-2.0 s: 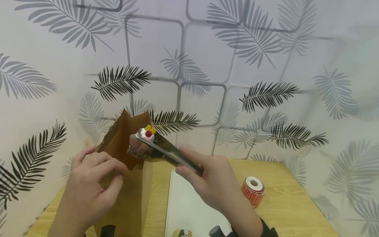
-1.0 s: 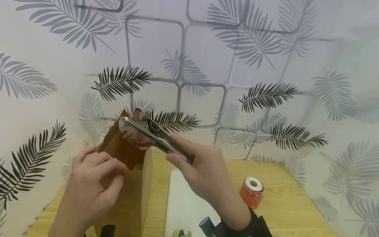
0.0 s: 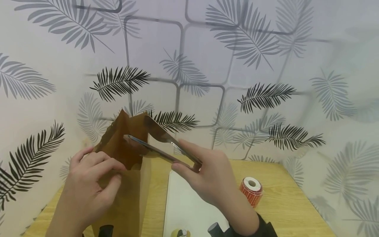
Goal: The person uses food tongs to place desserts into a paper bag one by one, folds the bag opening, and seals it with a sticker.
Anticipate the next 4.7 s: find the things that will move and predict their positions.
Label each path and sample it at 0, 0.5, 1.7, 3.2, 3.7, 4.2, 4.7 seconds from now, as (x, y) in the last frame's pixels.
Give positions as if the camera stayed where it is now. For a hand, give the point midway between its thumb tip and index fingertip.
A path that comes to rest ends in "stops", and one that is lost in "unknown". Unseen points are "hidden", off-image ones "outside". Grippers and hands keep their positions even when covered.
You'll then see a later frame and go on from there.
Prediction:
metal food tongs: (163, 146) (178, 152) (195, 177) (206, 203) (205, 214) (206, 225) (206, 229)
right hand: (177, 151) (189, 158) (205, 178) (212, 200) (212, 210) (212, 221) (213, 227)

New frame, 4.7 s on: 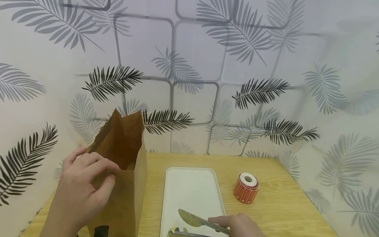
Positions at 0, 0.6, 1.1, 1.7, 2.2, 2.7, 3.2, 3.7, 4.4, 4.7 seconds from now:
metal food tongs: (201, 226) (199, 229) (202, 219) (207, 205) (206, 197) (202, 183) (198, 172) (194, 164) (182, 154) (175, 151)
yellow roll cake: (177, 232) (176, 229) (180, 215) (183, 200) (183, 191) (175, 176) (171, 164) (163, 156) (147, 144) (137, 140)
right hand: (209, 224) (206, 227) (210, 216) (212, 204) (213, 196) (209, 184) (207, 175) (203, 169) (192, 159) (187, 157)

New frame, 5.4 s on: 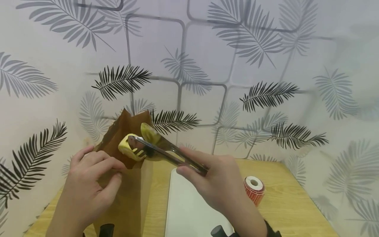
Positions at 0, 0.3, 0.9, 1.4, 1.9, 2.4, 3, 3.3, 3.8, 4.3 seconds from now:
metal food tongs: (168, 151) (166, 149) (179, 150) (192, 152) (203, 162) (210, 175) (210, 187) (210, 193) (211, 200) (207, 203)
left hand: (128, 168) (128, 168) (136, 171) (138, 170) (138, 170) (138, 170) (137, 172) (137, 171) (139, 169) (143, 164)
right hand: (180, 156) (180, 156) (189, 156) (202, 157) (209, 165) (216, 176) (215, 188) (216, 193) (215, 199) (212, 199)

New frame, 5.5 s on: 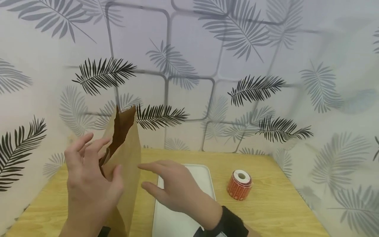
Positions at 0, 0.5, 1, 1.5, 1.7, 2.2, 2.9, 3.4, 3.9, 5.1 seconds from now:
brown paper bag: (120, 174) (121, 175) (118, 180) (117, 189) (114, 189) (101, 188) (99, 185) (104, 190) (105, 191) (100, 191)
left hand: (120, 150) (124, 152) (126, 166) (111, 168) (101, 168) (68, 160) (62, 147) (70, 155) (81, 167) (153, 160)
right hand: (146, 171) (123, 161) (129, 159) (148, 147) (150, 142) (147, 137) (143, 141) (149, 153) (152, 157) (156, 163)

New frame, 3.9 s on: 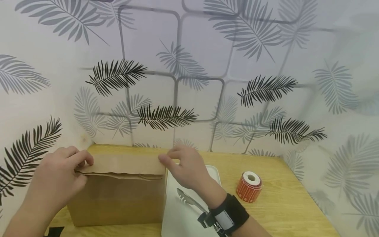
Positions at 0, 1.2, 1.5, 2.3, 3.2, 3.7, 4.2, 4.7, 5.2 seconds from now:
left hand: (95, 165) (163, 160) (162, 160) (147, 159) (108, 160) (90, 159) (86, 156) (87, 153) (157, 165)
right hand: (162, 157) (166, 163) (165, 163) (165, 164) (166, 165) (166, 165) (169, 165) (199, 160) (251, 170)

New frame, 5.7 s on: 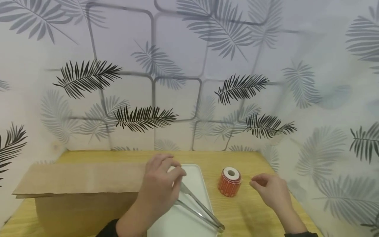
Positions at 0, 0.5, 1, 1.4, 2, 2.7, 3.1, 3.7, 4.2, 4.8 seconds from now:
left hand: (183, 171) (229, 183) (236, 179) (236, 180) (236, 175) (240, 173) (240, 173) (236, 177) (239, 176) (233, 174)
right hand: (247, 176) (245, 178) (241, 179) (238, 179) (235, 175) (241, 175) (241, 175) (242, 174) (244, 177) (246, 179)

